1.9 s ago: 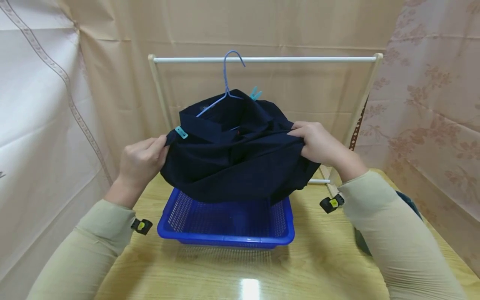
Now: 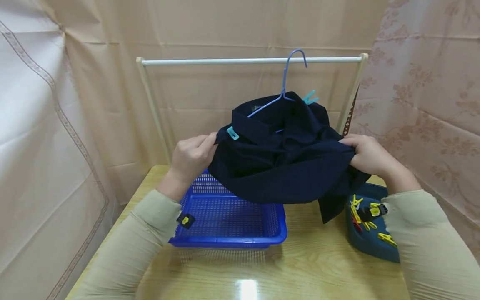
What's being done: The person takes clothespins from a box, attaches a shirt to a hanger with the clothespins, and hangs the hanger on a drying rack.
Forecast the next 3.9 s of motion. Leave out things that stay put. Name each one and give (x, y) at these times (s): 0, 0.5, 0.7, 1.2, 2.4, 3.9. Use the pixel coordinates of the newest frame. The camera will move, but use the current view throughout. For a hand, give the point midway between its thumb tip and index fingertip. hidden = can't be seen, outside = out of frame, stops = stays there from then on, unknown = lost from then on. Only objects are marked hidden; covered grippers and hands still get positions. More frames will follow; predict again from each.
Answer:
dark navy shirt pinned to a blue hanger: (288, 152) (287, 162) (283, 162) (281, 167) (275, 175) hidden
right hand: (334, 152) (325, 170) (323, 178) (316, 187) (300, 205) unknown

